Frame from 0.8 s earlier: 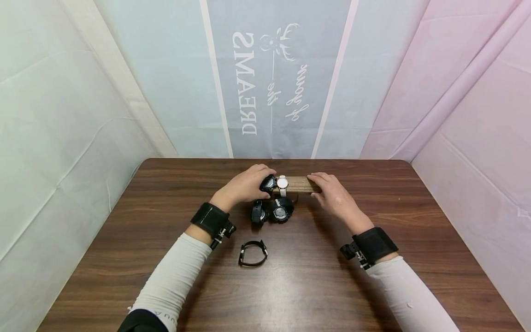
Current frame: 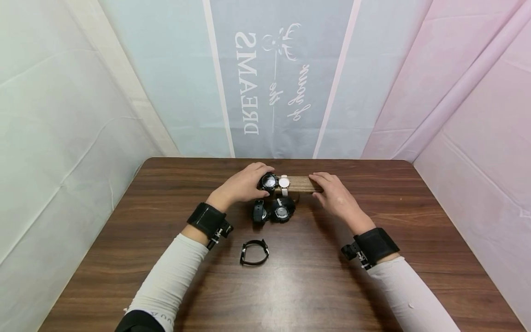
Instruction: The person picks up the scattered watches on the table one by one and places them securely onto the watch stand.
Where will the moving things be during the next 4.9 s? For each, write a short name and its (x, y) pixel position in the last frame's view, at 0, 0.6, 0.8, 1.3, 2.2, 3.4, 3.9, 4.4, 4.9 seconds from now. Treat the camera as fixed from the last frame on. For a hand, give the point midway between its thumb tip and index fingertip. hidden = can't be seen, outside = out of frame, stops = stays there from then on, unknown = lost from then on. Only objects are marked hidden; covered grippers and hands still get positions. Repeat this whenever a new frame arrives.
slim black analog watch: (255, 252) (255, 252) (255, 252) (255, 252) (255, 252) (255, 252) (254, 252) (257, 247) (260, 233)
left hand: (275, 182) (265, 183) (262, 183) (258, 184) (254, 204) (251, 253) (251, 253) (255, 247) (261, 235)
right hand: (316, 185) (316, 186) (317, 186) (318, 188) (317, 187) (315, 190) (309, 196) (303, 205) (296, 214)

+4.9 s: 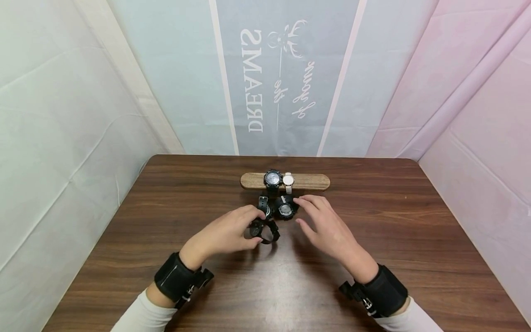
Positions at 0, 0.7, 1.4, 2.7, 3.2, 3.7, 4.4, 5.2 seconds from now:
slim black analog watch: (265, 231) (271, 217) (275, 215) (279, 211) (285, 212) (292, 212) (310, 204) (325, 196)
left hand: (266, 232) (276, 217) (282, 215) (284, 212) (285, 215) (288, 213) (262, 188) (255, 182)
right hand: (300, 212) (288, 225) (287, 227) (296, 213) (288, 213) (295, 210) (313, 198) (330, 190)

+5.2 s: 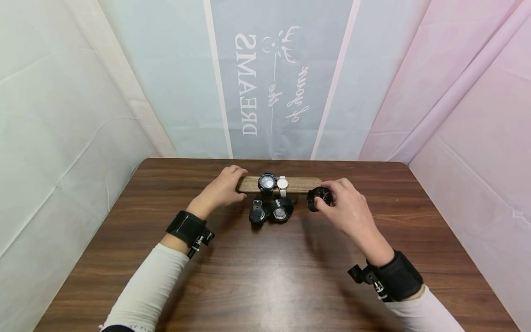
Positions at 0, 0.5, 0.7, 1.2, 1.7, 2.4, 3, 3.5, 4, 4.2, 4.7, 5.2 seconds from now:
slim black analog watch: (319, 198) (330, 195) (333, 193) (335, 188) (328, 183) (317, 184) (314, 183) (310, 184) (303, 185) (300, 185) (297, 184) (294, 184)
right hand: (324, 193) (334, 189) (337, 188) (340, 183) (333, 179) (320, 180) (317, 182) (312, 182) (309, 185) (306, 184) (304, 183) (300, 184)

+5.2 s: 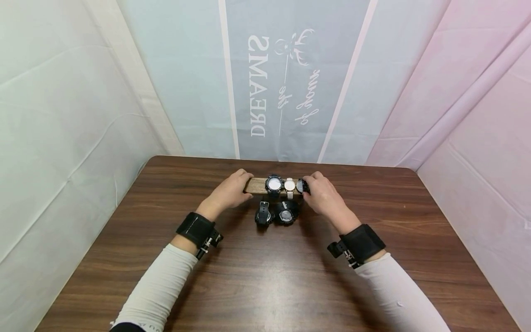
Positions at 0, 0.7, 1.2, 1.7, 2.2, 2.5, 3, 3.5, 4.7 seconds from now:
right hand: (308, 186) (307, 186) (307, 185) (299, 190) (284, 201) (274, 207) (263, 212) (261, 210) (269, 201)

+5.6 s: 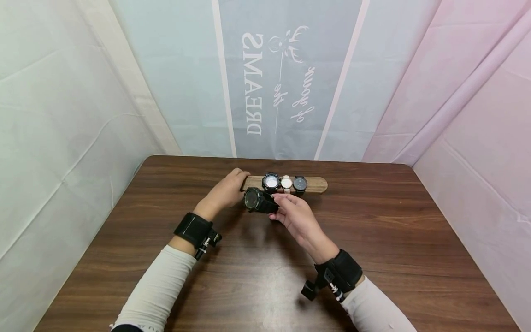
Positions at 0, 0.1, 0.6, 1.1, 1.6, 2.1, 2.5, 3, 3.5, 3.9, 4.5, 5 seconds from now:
chunky black digital watch with dark face: (260, 201) (260, 200) (262, 198) (263, 198) (266, 200) (268, 210) (269, 212) (269, 217) (266, 214) (255, 207) (242, 199) (235, 195)
left hand: (250, 183) (250, 183) (251, 183) (254, 184) (265, 197) (270, 211) (270, 214) (272, 221) (271, 220) (264, 212) (252, 202) (244, 198)
right hand: (277, 199) (276, 199) (276, 201) (278, 198) (282, 199) (282, 205) (283, 208) (281, 207) (280, 202) (290, 197) (313, 185) (319, 186)

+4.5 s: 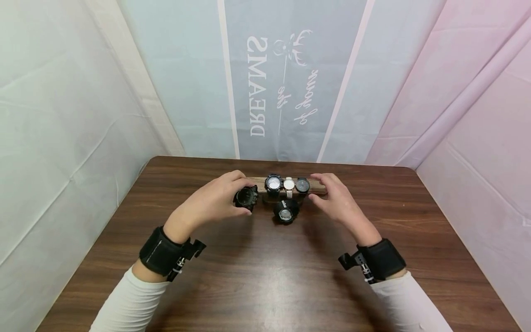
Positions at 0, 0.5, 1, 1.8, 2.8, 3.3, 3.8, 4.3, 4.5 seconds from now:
chunky black digital watch with dark face: (246, 198) (239, 194) (232, 191) (231, 185) (239, 183) (245, 183) (249, 183) (254, 183) (254, 183)
left hand: (255, 202) (247, 199) (239, 195) (237, 188) (246, 186) (251, 186) (255, 185) (260, 186) (260, 186)

